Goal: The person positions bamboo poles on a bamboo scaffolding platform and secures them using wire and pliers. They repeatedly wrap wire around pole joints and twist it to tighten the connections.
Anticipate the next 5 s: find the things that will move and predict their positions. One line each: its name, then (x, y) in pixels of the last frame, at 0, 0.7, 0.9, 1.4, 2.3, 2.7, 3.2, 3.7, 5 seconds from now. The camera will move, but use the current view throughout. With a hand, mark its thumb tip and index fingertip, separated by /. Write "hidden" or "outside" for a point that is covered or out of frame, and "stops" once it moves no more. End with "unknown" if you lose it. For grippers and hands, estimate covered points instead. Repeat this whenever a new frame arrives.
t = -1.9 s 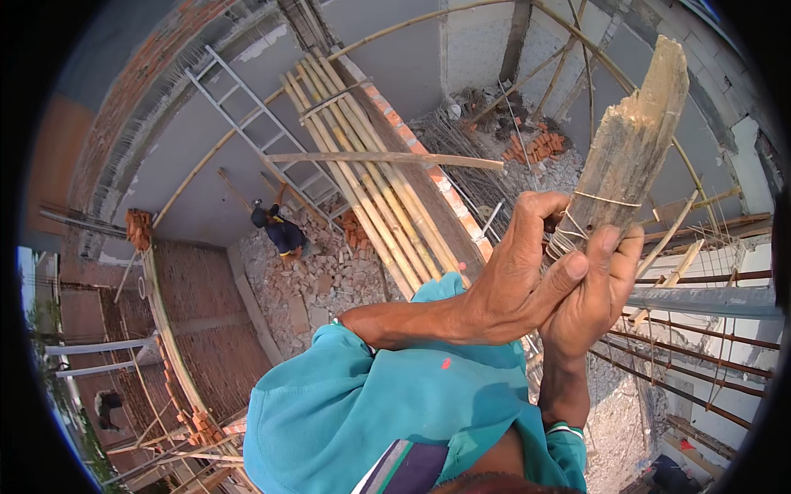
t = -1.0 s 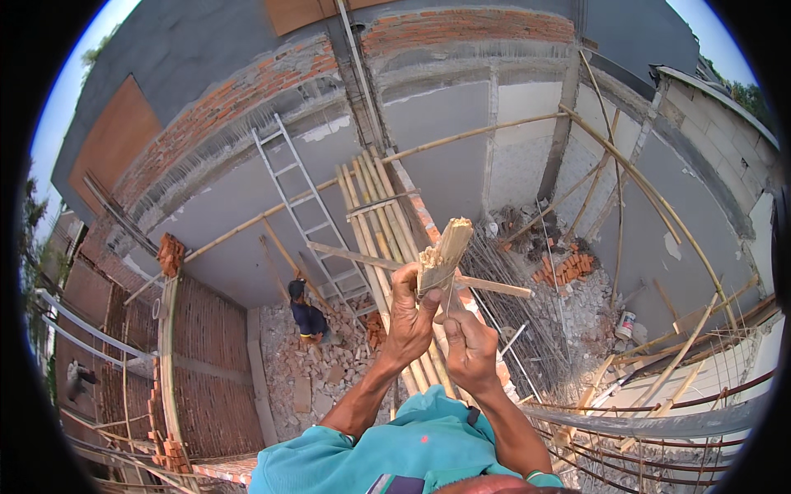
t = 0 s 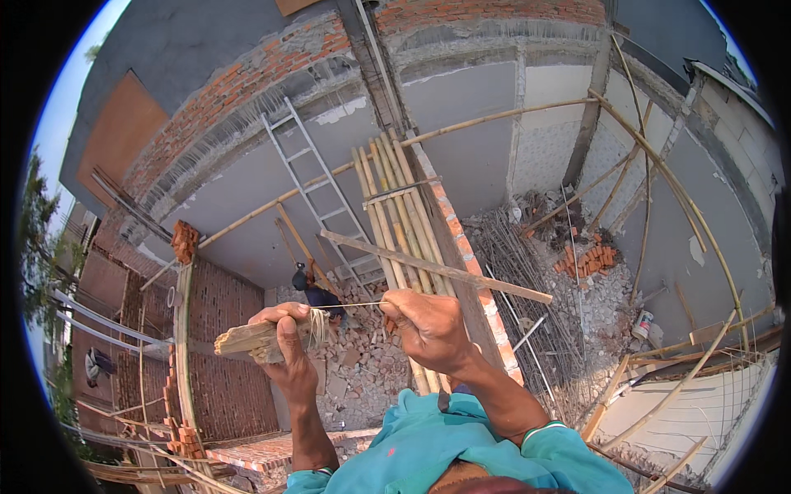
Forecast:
short wood piece wound with string: (272, 336) (332, 216) (362, 182) (388, 137) (347, 155) (347, 164) (341, 189) (322, 170) (353, 150)
left hand: (285, 319)/(286, 310) (363, 205)/(344, 196) (329, 162)/(348, 153) (380, 122)/(398, 121) (345, 143)/(357, 143) (355, 152)/(355, 150) (325, 183)/(335, 183) (332, 162)/(326, 163) (358, 139)/(359, 156)
right hand: (388, 310)/(384, 302) (383, 257)/(376, 240) (410, 223)/(402, 218) (434, 184)/(436, 180) (397, 202)/(398, 202) (389, 193)/(385, 192) (371, 230)/(372, 230) (353, 207)/(352, 202) (359, 154)/(354, 152)

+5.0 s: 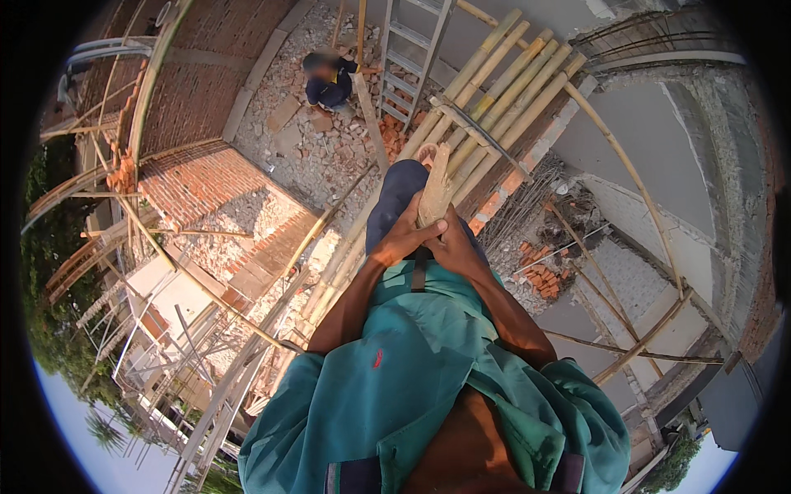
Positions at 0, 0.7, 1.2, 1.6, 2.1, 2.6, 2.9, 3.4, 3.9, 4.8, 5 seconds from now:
short wood piece wound with string: (435, 191) (437, 174) (438, 190) (441, 192) (462, 184) (451, 175) (452, 176) (455, 183) (458, 174) (503, 177) (500, 184)
dark metal bar: (482, 133) (482, 133) (473, 140) (479, 138) (442, 103) (419, 97) (418, 101) (410, 106) hidden hidden hidden
left hand: (448, 222)/(436, 192) (445, 194)/(432, 188) (457, 196)/(436, 195) (459, 197)/(440, 198) (476, 192)/(459, 193) (468, 183)/(455, 190) (469, 185)/(455, 193) (470, 187)/(454, 194) (473, 180)/(457, 186) (511, 187)/(489, 174) (507, 191)/(487, 179)
right hand: (420, 233)/(432, 193) (515, 155)/(518, 155) (512, 174)/(512, 168) (507, 172)/(514, 174) (445, 112)/(451, 109) (419, 104)/(425, 99) (415, 106)/(421, 103) (412, 113)/(417, 111) (399, 123)/(403, 130) (514, 183)/(498, 182) (507, 189)/(492, 185)

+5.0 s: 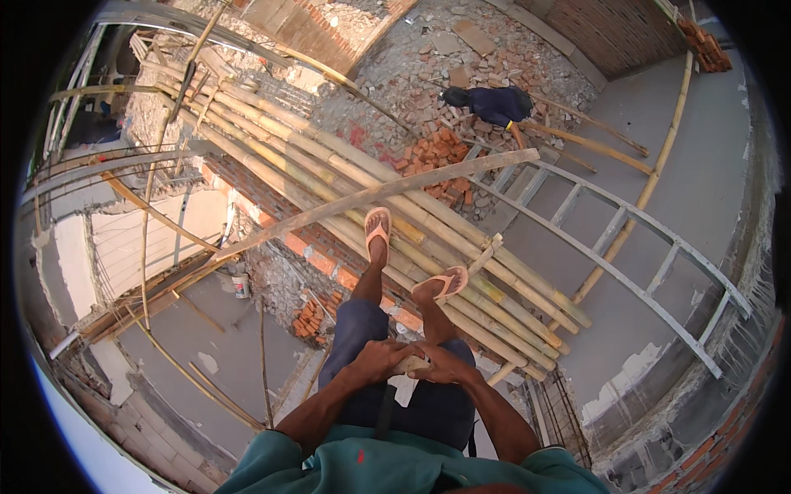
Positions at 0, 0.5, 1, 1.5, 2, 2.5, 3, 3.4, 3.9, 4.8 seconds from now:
short wood piece wound with string: (413, 363) (383, 325) (430, 251) (450, 174) (469, 143) (459, 132) hidden hidden hidden hidden
long wooden plank: (374, 195) (374, 195) (374, 195) (374, 195) (374, 195) (374, 195) (378, 219) (382, 233) (373, 242) (290, 242)
left hand: (406, 372)/(417, 348) (375, 332)/(386, 309) (359, 326)/(350, 287) (368, 316)/(358, 290) (338, 293)/(330, 275) (332, 282)/(322, 264) (352, 292)/(343, 279) (347, 270)/(333, 273) (323, 222)/(331, 231) (209, 287)/(255, 243)
right hand: (408, 376)/(409, 349) (375, 341)/(381, 308) (435, 230)/(421, 246) (453, 158)/(444, 166) (470, 127)/(465, 133) (456, 123)/(455, 128) (443, 212)/(436, 201) (482, 260)/(477, 234) (579, 382)/(565, 335) (636, 156)/(604, 150)

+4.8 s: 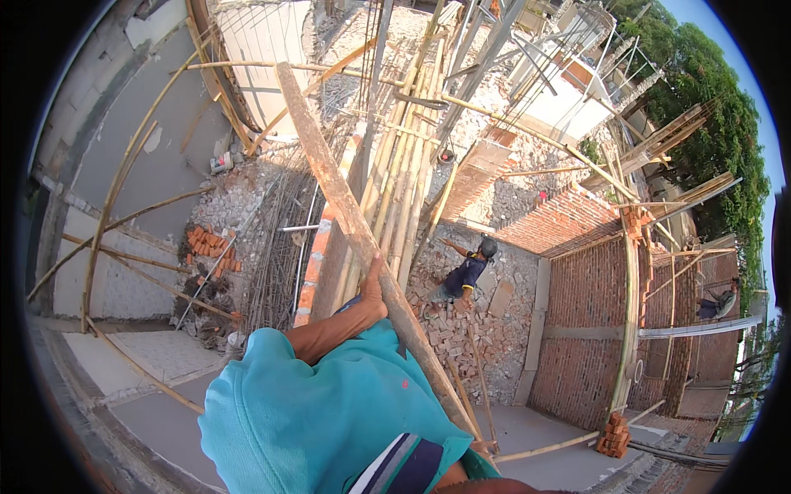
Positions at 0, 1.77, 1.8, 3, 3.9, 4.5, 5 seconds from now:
long wooden plank: (381, 278) (465, 229) (464, 217) (516, 37) outside outside outside
left hand: (377, 253)/(388, 265) (352, 236)/(369, 241) (355, 232)/(372, 238) (310, 157)/(311, 164) outside outside outside
right hand: (513, 405)/(502, 400) (552, 158)/(559, 143) (545, 144)/(557, 133) (571, 49)/(569, 19) outside outside outside

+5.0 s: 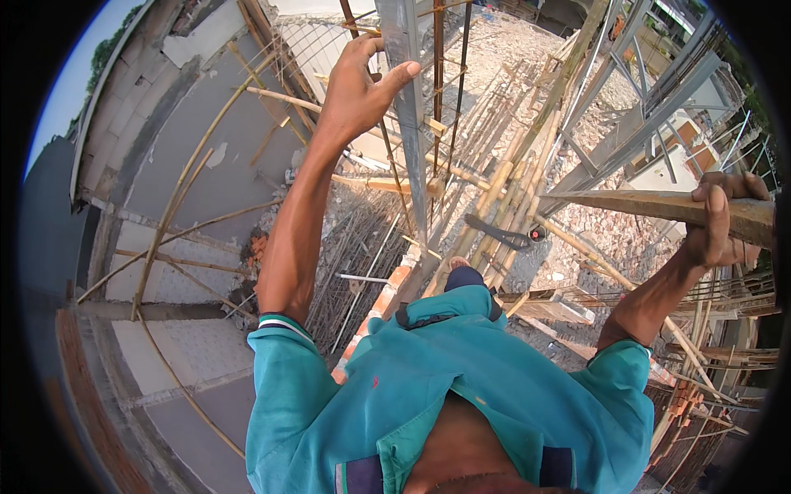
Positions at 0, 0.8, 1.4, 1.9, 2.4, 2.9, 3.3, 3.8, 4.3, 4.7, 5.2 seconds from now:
long wooden plank: (680, 207) (672, 114) (541, 20) outside outside outside outside (516, 3) (527, 101) (510, 126) (491, 128)
left hand: (418, 68)/(390, 44) (411, 76)/(397, 55) (238, 76)/(215, 7) (71, 161)/(131, 5) (306, 91)/(235, 61) (165, 169)/(121, 190) (180, 165)/(150, 165) (231, 102)/(234, 1) (349, 117)/(326, 56) (427, 105)/(399, 62) (395, 100)/(354, 81)
right hand: (713, 182)/(748, 164) (644, 85)/(675, 76) (560, 46)/(580, 7) (555, 2)/outside unknown

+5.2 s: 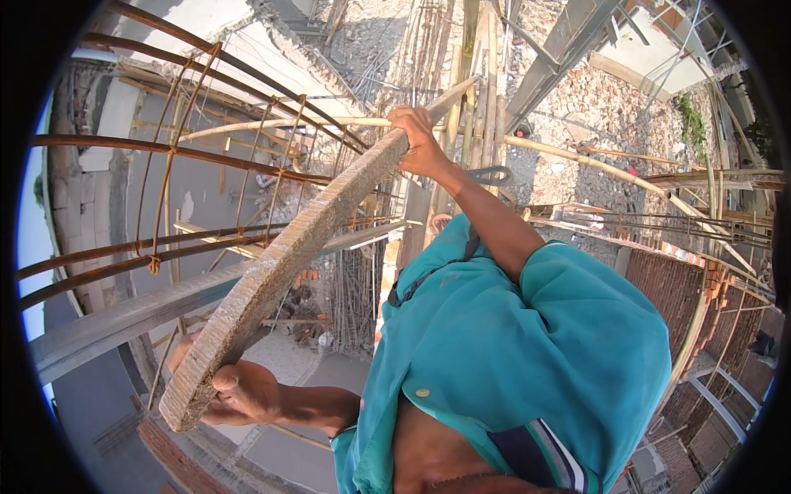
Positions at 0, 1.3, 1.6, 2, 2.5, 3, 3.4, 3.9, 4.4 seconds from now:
long wooden plank: (365, 175) (375, 270) (337, 249) (340, 210) (351, 191) (344, 205) (341, 196) (340, 176) (344, 168)
right hand: (393, 150)/(392, 127) (386, 264)/(363, 236) (371, 248)/(353, 222) (401, 160)/(389, 134) (411, 144)/(394, 125) (404, 148)/(392, 120) (402, 149)/(393, 118) (401, 142)/(394, 107) (401, 141)/(394, 109)

